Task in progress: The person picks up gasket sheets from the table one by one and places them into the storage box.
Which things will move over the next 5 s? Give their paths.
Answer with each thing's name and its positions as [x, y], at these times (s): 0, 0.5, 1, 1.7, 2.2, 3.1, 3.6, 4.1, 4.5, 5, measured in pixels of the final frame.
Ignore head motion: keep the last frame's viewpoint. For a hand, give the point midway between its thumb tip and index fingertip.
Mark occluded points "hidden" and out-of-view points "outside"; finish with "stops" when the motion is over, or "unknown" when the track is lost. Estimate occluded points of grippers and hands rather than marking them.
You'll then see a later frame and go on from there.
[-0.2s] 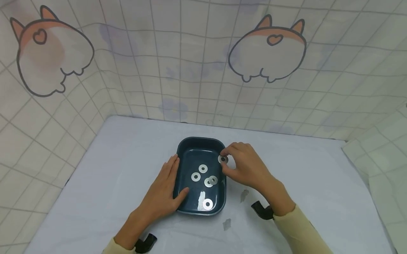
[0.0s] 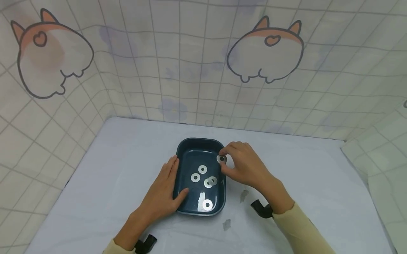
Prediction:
right hand: [220, 158] [217, 159] [213, 158] [226, 158] [235, 159] [249, 169] [249, 170] [251, 171] [253, 172] [254, 176]

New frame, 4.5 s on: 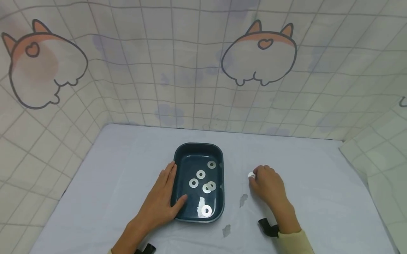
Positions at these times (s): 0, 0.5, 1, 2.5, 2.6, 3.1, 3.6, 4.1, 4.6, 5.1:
silver metal ring gasket: [252, 176] [251, 176] [251, 176] [245, 176] [244, 176] [240, 173] [233, 171] [226, 168] [221, 169] [215, 172]
right hand: [252, 175] [253, 179] [251, 176] [242, 175] [242, 175] [237, 173] [231, 170] [225, 168] [220, 169] [215, 171]

